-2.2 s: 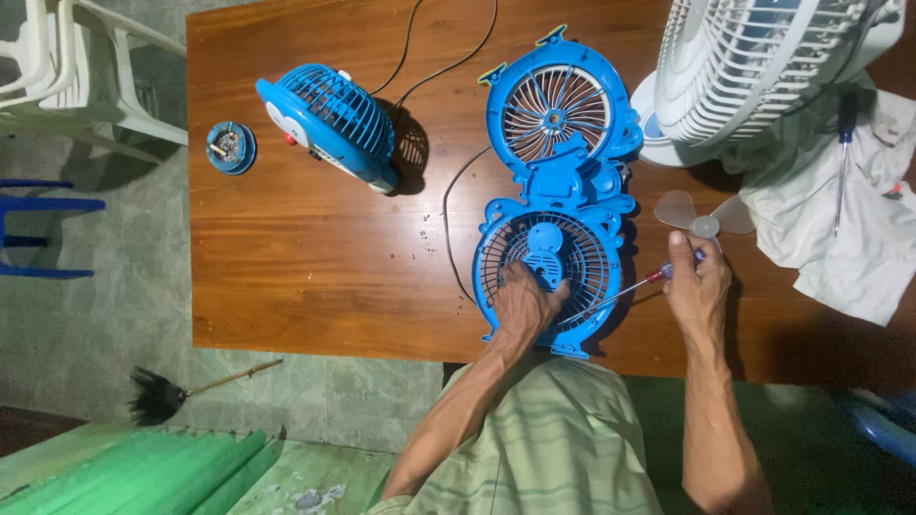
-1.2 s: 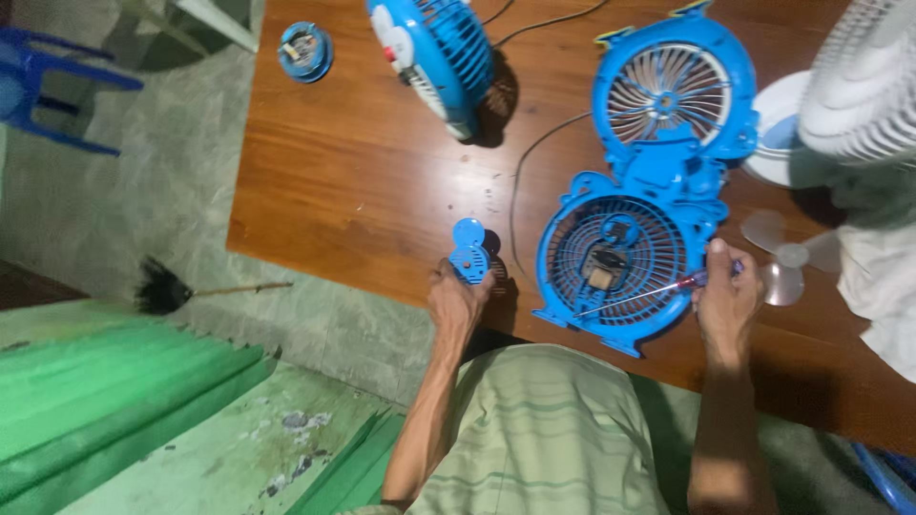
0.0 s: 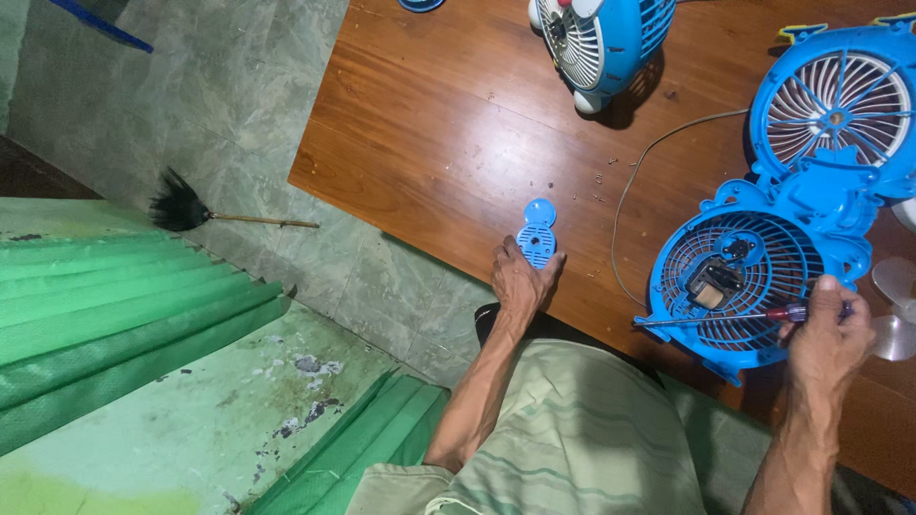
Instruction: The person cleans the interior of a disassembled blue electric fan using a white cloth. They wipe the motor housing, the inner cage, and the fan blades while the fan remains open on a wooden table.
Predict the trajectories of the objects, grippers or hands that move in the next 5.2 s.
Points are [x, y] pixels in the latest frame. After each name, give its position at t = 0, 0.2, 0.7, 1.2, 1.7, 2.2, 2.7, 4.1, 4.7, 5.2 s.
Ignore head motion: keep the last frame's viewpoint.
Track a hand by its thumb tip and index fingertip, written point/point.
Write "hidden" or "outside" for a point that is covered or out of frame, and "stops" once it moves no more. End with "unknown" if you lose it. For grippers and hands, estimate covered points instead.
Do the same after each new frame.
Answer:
red-handled screwdriver: [744, 316] [742, 311] [787, 325] [878, 360] [841, 322] [810, 321] hidden hidden hidden hidden
small metal fan motor: [714, 283] [714, 283] [714, 283] [714, 285] [705, 281] [717, 286] [741, 294] [730, 290] [729, 291] [715, 291]
left hand: [561, 256]/[511, 240] [558, 257]/[502, 236] [637, 266]/[613, 233] [724, 305]/[723, 264] [720, 308]/[691, 272] [720, 309]/[699, 285] [693, 257]/[686, 238] [668, 249]/[658, 242] stops
right hand: [826, 282]/[816, 293] [827, 276]/[810, 286] [903, 308]/[867, 310] outside/[900, 353] [875, 376]/[835, 362] [795, 355]/[793, 353] [752, 348]/[767, 355] [737, 291]/[738, 277] [735, 290]/[739, 285] [725, 281]/[729, 290]

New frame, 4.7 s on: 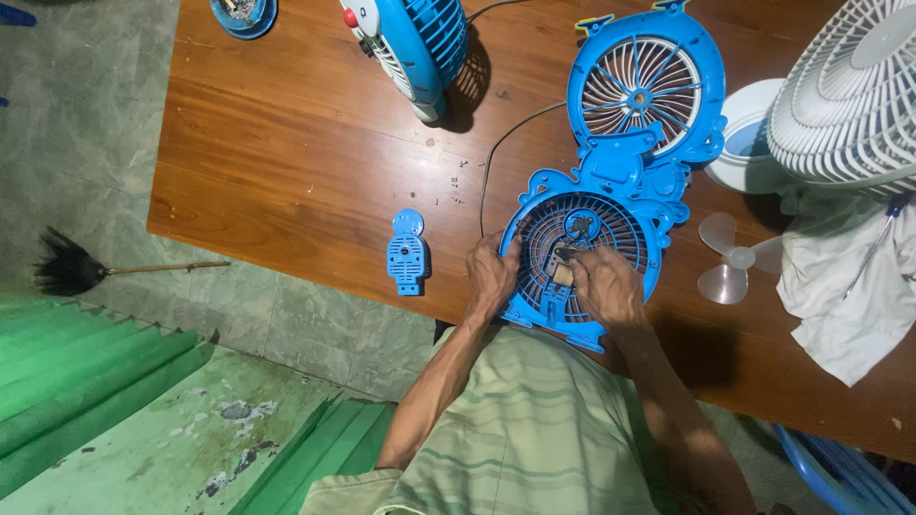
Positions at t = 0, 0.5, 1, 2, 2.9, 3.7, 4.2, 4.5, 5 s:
small metal fan motor: [567, 265] [564, 266] [566, 267] [572, 263] [572, 265] [598, 268] [609, 267] stops
left hand: [516, 238]/[508, 230] [518, 239]/[510, 232] [519, 241]/[509, 233] [522, 263]/[513, 268] [521, 272]/[513, 276] [522, 273]/[513, 271] [528, 274]/[518, 272] [533, 274]/[516, 268] [534, 265]/[513, 239]
right hand: [574, 263]/[577, 258] [570, 255]/[580, 262] [575, 256]/[581, 265] [559, 275]/[593, 272] [552, 271]/[596, 262] [605, 261]/[613, 261] [624, 255]/[617, 263] [629, 255]/[620, 261] [622, 269]/[613, 255]

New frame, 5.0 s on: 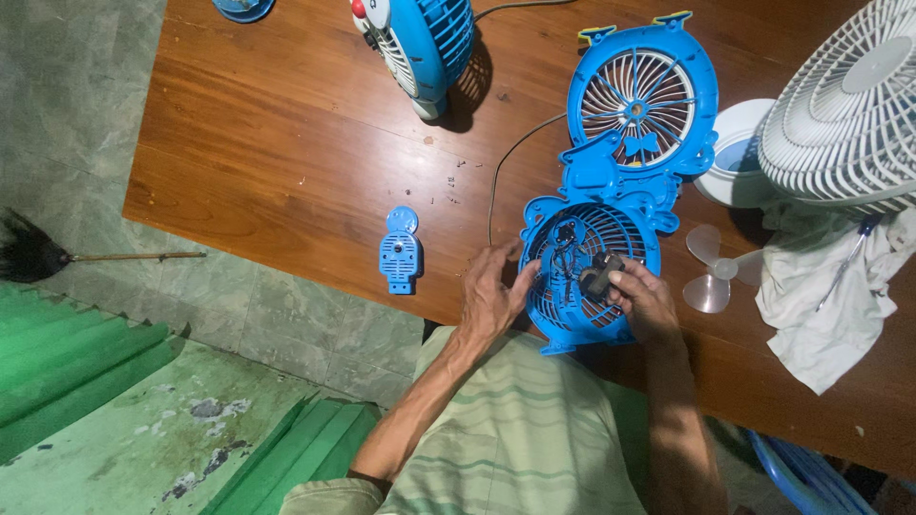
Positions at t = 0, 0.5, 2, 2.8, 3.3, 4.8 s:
left hand: [536, 268]/[516, 242] [579, 314]/[575, 276] [586, 288]/[584, 263] [583, 284]/[573, 268] [584, 286]/[571, 265] [586, 291]/[577, 267]
right hand: [617, 276]/[608, 262] [618, 286]/[609, 264] [586, 282]/[607, 259] [636, 262]/[612, 260] [619, 273]/[621, 281] [622, 279]/[611, 295]

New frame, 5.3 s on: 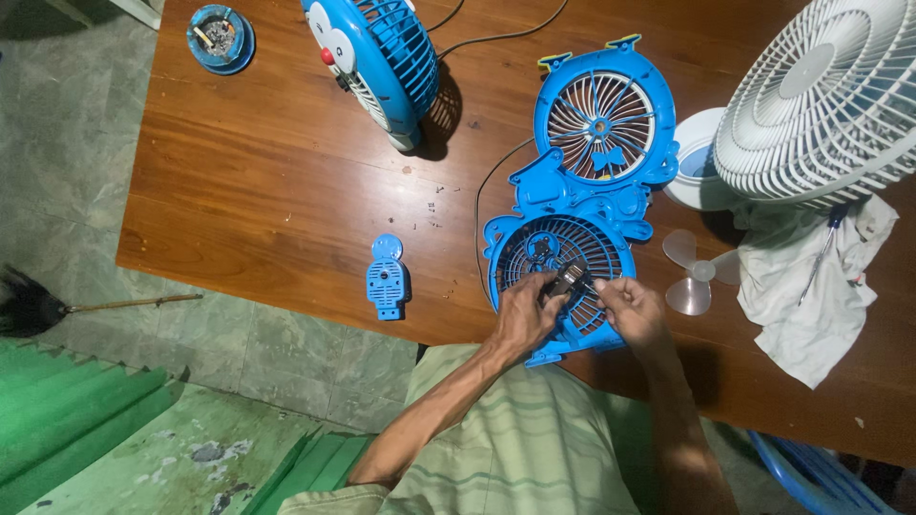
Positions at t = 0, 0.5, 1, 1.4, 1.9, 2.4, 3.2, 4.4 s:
small metal fan motor: [567, 280] [569, 285] [570, 286] [571, 287] [575, 283] [586, 293] [563, 290] [537, 285]
left hand: [564, 298]/[554, 277] [564, 301]/[556, 280] [566, 305]/[558, 283] [568, 306]/[559, 283] [569, 299]/[557, 283] [501, 266]/[511, 244] [493, 253]/[529, 270] [486, 271]/[478, 262]
right hand: [598, 286]/[598, 300] [599, 289]/[594, 304] [598, 293]/[595, 309] [605, 288]/[593, 312] [571, 295]/[574, 276] [579, 296]/[587, 283] [545, 293]/[565, 283] [530, 288]/[527, 286]

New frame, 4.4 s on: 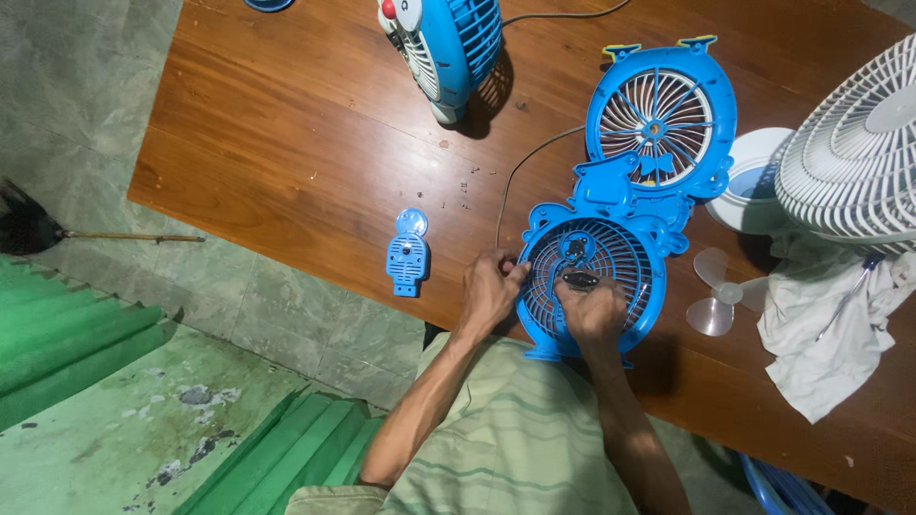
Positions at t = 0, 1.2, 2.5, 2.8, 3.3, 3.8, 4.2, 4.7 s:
right hand: [566, 286]/[565, 284] [571, 302]/[598, 286] [621, 292]/[635, 276] [647, 297]/[653, 281] [592, 298]/[608, 289] [554, 282]/[599, 283] [554, 280]/[594, 285] [564, 281]/[591, 286]

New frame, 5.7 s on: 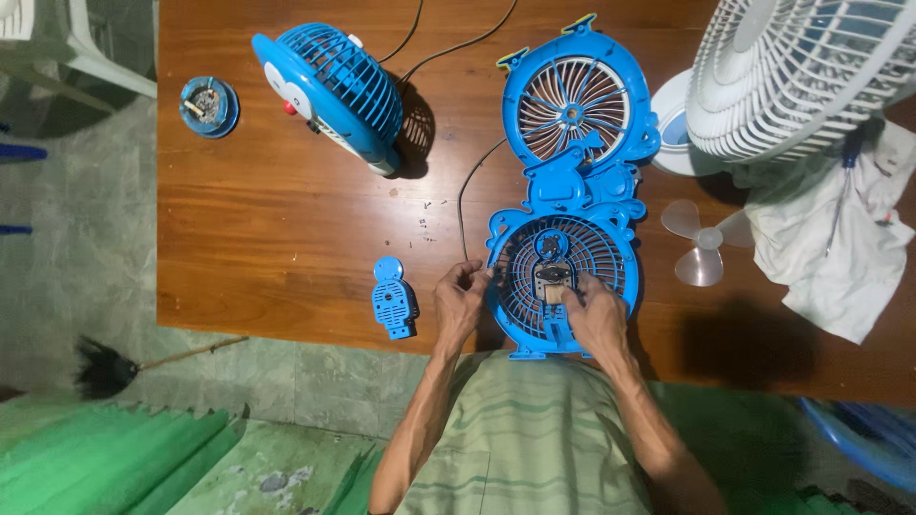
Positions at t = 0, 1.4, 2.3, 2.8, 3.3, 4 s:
blue rear fan cage housing: [563, 276] [647, 290] stops
small metal fan motor: [554, 282] [642, 298] stops
white cloth: [830, 236] [830, 236] [830, 213] [857, 239] [850, 276] [831, 317]
dark blue-handled screwdriver: [842, 193] [842, 193] [845, 181] outside [899, 232] [769, 187]
left hand: [486, 272]/[479, 265] [790, 298]/[771, 293] [816, 190]/[784, 177] [900, 269]/[859, 272] [884, 287]/[848, 281] [817, 321]/[782, 333]
right hand: [564, 290]/[583, 274] [798, 279]/[784, 274] [847, 224]/[847, 223] [912, 258]/[913, 256] [891, 274]/[886, 272] [768, 220]/[759, 223]

